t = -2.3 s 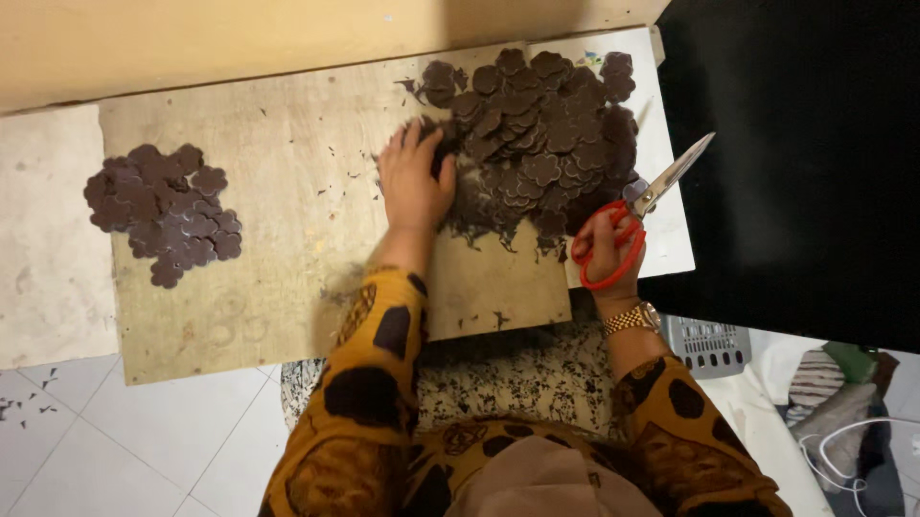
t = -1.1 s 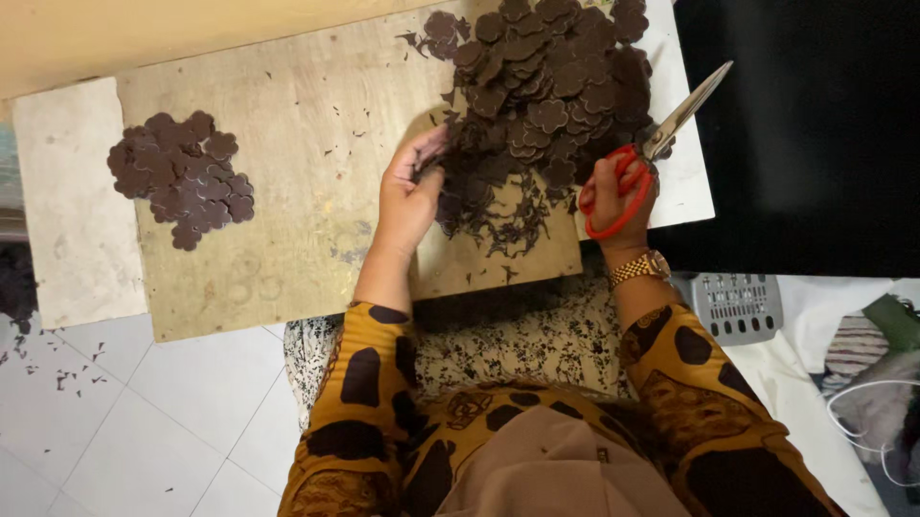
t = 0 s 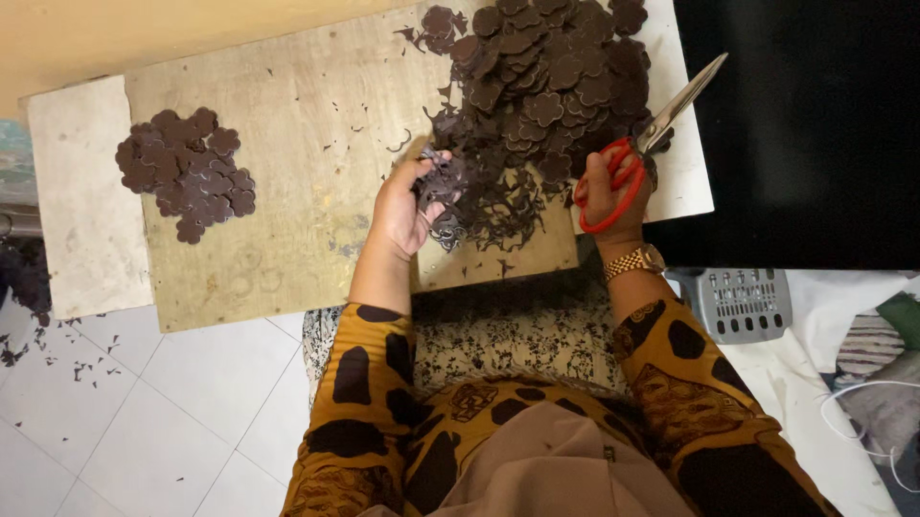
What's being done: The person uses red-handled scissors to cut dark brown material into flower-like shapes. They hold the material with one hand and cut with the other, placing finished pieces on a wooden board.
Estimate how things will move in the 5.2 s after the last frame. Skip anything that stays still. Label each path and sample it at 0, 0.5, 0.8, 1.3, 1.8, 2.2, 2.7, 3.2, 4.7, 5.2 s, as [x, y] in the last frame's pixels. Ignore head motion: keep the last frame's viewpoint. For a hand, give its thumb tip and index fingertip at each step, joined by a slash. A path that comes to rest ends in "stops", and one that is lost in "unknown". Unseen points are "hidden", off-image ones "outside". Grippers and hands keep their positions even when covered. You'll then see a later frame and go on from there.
red-handled scissors: [638, 146] [640, 148] [639, 148] [641, 144] [616, 177] [478, 237] [449, 295] [677, 161] [658, 221] [553, 261]
dark brown flower-shaped piece: hidden hidden hidden hidden [407, 56] [428, 144] [477, 162] [495, 181] [519, 217] [489, 199]
heap of dark brown trimming scraps: [469, 187] [481, 172] [473, 175] [473, 179] [354, 227] stops
left hand: [422, 158]/[434, 137] [515, 211]/[506, 188] [528, 211]/[519, 197] [472, 172]/[477, 170] [405, 83]/[418, 92] [410, 163]/[415, 138] [443, 183]/[456, 155] [472, 210]/[480, 174] [493, 223]/[505, 194] [476, 217]/[481, 192]
right hand: [592, 142]/[595, 159] [591, 147]/[600, 165] [589, 145]/[597, 162] [589, 137]/[594, 153] [562, 169]/[560, 204] [443, 255]/[453, 276] [379, 268]/[378, 209] [571, 202]/[576, 185] [540, 264]/[565, 255] [505, 312]/[511, 282]

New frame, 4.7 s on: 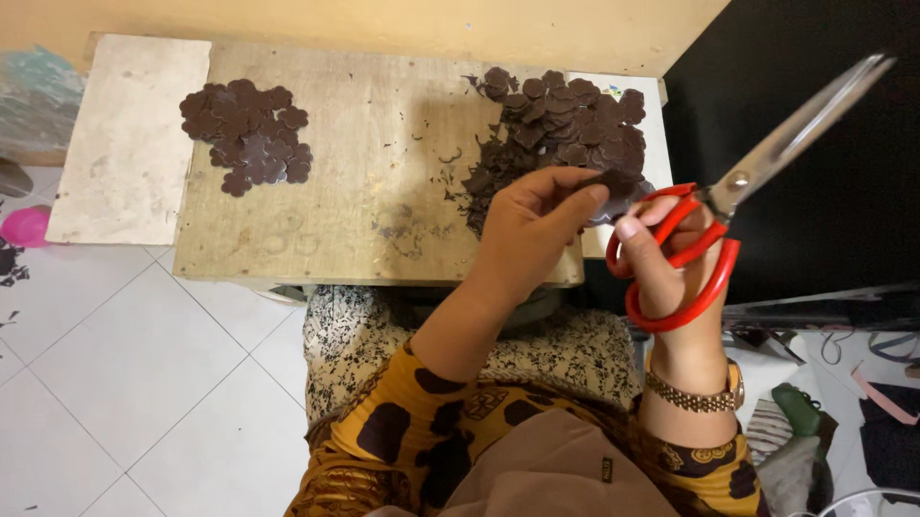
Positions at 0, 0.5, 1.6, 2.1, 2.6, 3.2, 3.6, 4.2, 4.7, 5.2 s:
red-handled scissors: [722, 198] [617, 243] [612, 251] [613, 254] [612, 257] [609, 257] [605, 258] [601, 262] [605, 268] [608, 270]
dark brown flower-shaped piece: [615, 194] [598, 177] [597, 194] [602, 195] [607, 195] [598, 193] [590, 195] [584, 196] [592, 206] [591, 201]
left hand: [596, 195]/[601, 181] [589, 186]/[589, 173] [596, 203]/[588, 198] [605, 203]/[592, 206] [609, 205]/[600, 202] [600, 202]/[590, 201] [592, 205]/[583, 200] [587, 204]/[583, 201] [596, 215]/[587, 210] [594, 215]/[585, 181]
right hand: [626, 229]/[646, 223] [570, 281]/[575, 260] [594, 287]/[565, 270] [597, 288]/[565, 268] [621, 288]/[570, 280] [617, 288]/[581, 291] [614, 284]/[584, 296] [603, 288]/[578, 298] [616, 298]/[580, 296] [615, 299]/[589, 304]

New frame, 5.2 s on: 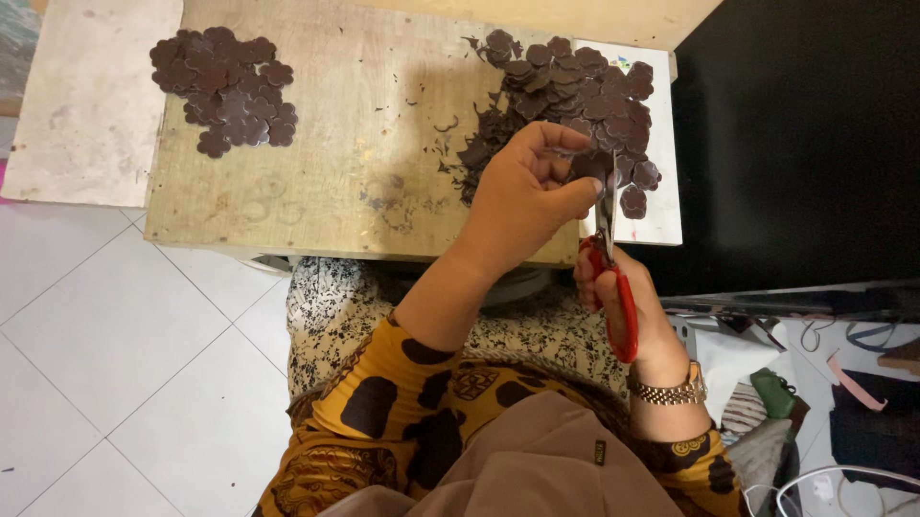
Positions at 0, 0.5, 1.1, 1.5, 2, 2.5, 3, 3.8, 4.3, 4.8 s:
red-handled scissors: [605, 244] [603, 244] [609, 246] [618, 244] [619, 246] [620, 251] [630, 251] stops
dark brown flower-shaped piece: [591, 169] [591, 168] [604, 177] [605, 183] [603, 189] [610, 199] [619, 208] stops
left hand: [593, 184]/[585, 147] [595, 178]/[582, 162] [606, 188]/[591, 182] [609, 193]/[603, 185] [610, 196]/[604, 187] [613, 205]/[605, 196] [623, 212]/[616, 204] [628, 198]/[618, 193] [620, 196]/[617, 196] [619, 197]/[618, 196]
right hand: [612, 274]/[583, 280] [605, 276]/[582, 282] [625, 279]/[581, 274] [636, 290]/[578, 276] [625, 294]/[589, 276] [639, 306]/[580, 283] [655, 298]/[590, 281] [639, 270]/[592, 267] [654, 298]/[576, 262] [637, 297]/[583, 245]

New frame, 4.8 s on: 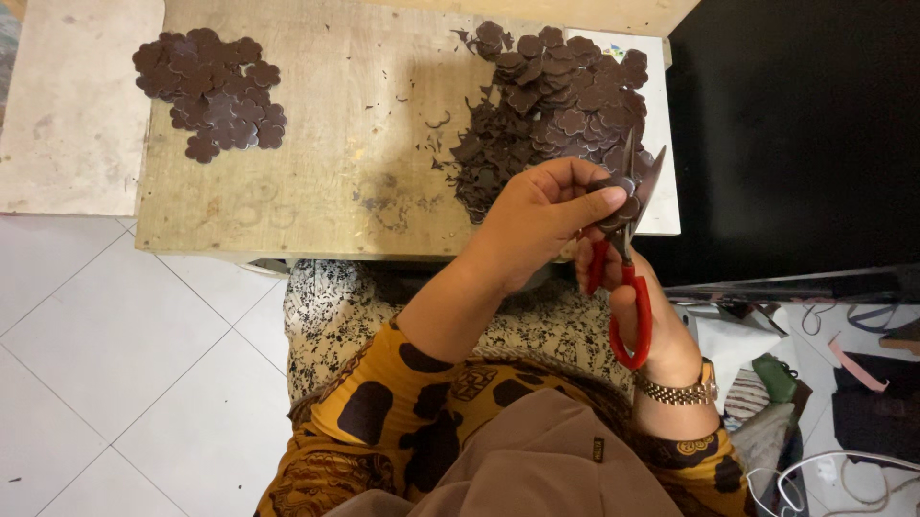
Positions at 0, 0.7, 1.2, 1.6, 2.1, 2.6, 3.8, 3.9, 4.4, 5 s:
red-handled scissors: [622, 247] [620, 242] [609, 240] [606, 237] [604, 225] [605, 242] [603, 248] [601, 247] [602, 224] [602, 248]
dark brown flower-shaped piece: [614, 200] [611, 195] [590, 186] [585, 182] [571, 175] [578, 181] [572, 184] [570, 183] [560, 171] [576, 178]
left hand: [612, 193]/[611, 192] [611, 188]/[613, 185] [595, 184]/[593, 178] [595, 178]/[594, 171] [581, 181]/[581, 173] [592, 189]/[583, 185] [589, 194]/[577, 182] [587, 193]/[575, 181] [572, 183]/[579, 166] [587, 197]/[569, 174]
right hand: [632, 295]/[577, 242] [630, 277]/[586, 263] [613, 272]/[587, 274] [614, 263]/[585, 273] [604, 245]/[570, 254] [619, 291]/[564, 277] [622, 280]/[578, 284] [619, 279]/[582, 287] [583, 253]/[571, 253] [600, 297]/[570, 278]

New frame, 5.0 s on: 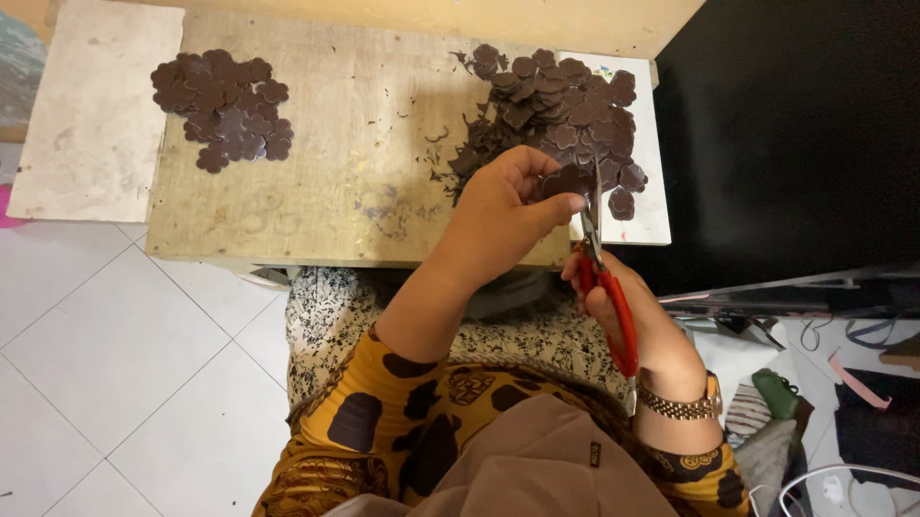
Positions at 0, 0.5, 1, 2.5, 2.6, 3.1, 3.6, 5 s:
left hand: [579, 202]/[562, 180] [583, 203]/[565, 190] [574, 201]/[563, 188] [578, 211]/[566, 195] [575, 211]/[564, 195] [575, 210]/[563, 191] [587, 208]/[576, 197] [588, 207]/[578, 201]
right hand: [591, 295]/[564, 281] [605, 291]/[567, 286] [609, 294]/[576, 295] [601, 298]/[561, 289] [597, 299]/[563, 289] [599, 293]/[568, 289] [611, 296]/[563, 280] [611, 297]/[575, 292]

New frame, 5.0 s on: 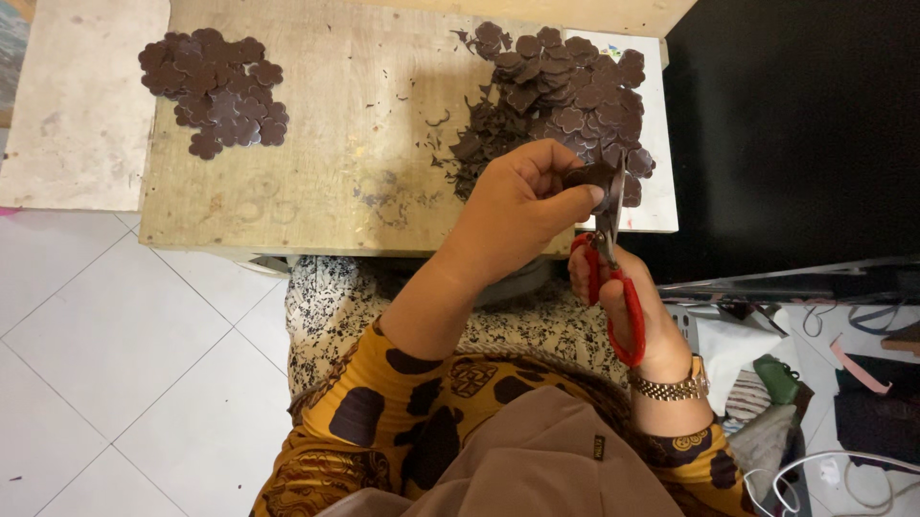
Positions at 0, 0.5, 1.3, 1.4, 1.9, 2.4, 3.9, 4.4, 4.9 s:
red-handled scissors: [604, 240] [602, 241] [609, 242] [608, 242] [609, 242] [608, 242] [600, 232] [588, 222] [597, 242]
dark brown flower-shaped piece: [589, 182] [587, 190] [595, 192] [593, 192] [591, 194] [591, 191] [581, 190] [554, 169] [568, 180]
left hand: [597, 193]/[587, 187] [595, 200]/[592, 194] [596, 199]/[596, 196] [595, 199]/[595, 196] [593, 198]/[597, 195] [595, 194]/[592, 192] [588, 186]/[584, 183] [562, 177]/[566, 170] [585, 188]/[581, 194]
right hand: [621, 288]/[581, 282] [615, 293]/[566, 269] [631, 292]/[571, 271] [631, 292]/[570, 269] [630, 296]/[568, 274] [628, 285]/[580, 276] [608, 257]/[577, 270] [586, 243]/[560, 254] [603, 286]/[560, 268]

